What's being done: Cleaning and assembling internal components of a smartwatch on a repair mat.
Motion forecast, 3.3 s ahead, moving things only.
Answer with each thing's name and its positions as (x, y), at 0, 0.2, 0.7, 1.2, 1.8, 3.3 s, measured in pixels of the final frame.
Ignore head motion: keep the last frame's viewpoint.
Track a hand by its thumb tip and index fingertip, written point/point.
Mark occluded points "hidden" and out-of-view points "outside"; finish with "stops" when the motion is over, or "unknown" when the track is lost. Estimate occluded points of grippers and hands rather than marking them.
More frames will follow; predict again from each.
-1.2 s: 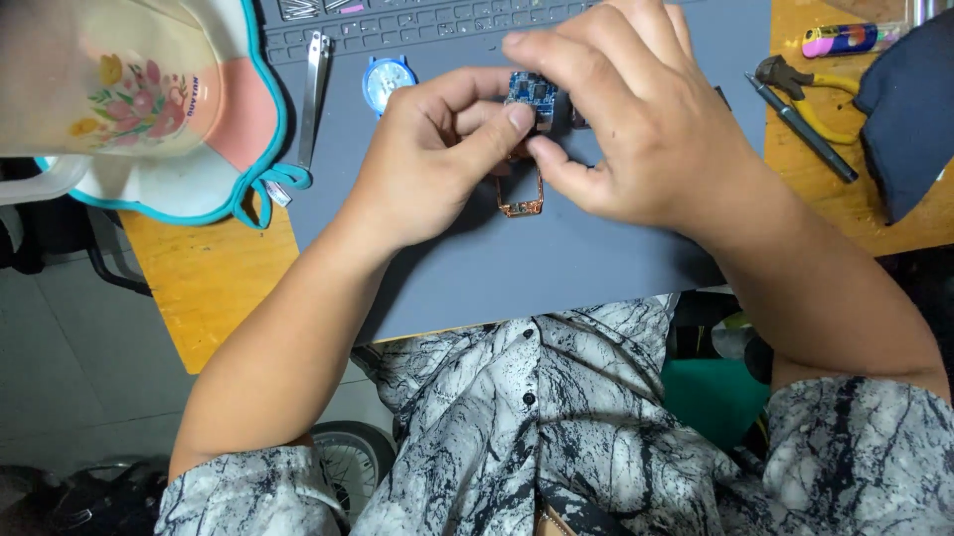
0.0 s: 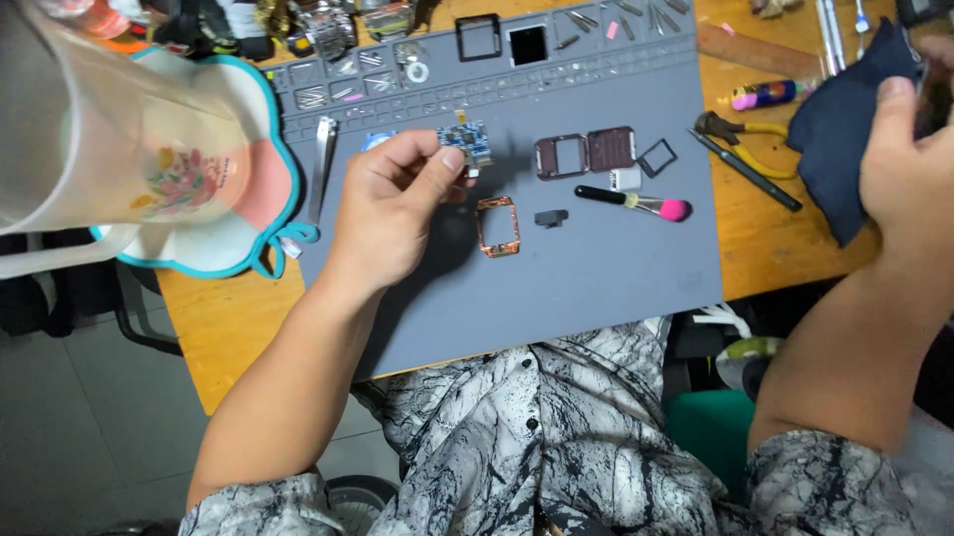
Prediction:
small blue circuit board: (465, 143) (482, 143) (509, 142) (505, 80) (515, 71) (512, 65)
black-handled brush with pink bristles: (632, 201) (632, 201) (636, 181) (577, 94) (618, 88) (608, 102)
left hand: (456, 154)/(458, 173) (473, 154)/(474, 166) (500, 155)/(491, 143) (498, 97)/(498, 84) (500, 94)/(497, 66) (498, 86)/(469, 69)
right hand: (895, 89)/(911, 51) (787, 140)/(791, 118) (669, 198)/(657, 157) (539, 92)/(544, 74) (555, 80)/(577, 59) (551, 80)/(559, 63)

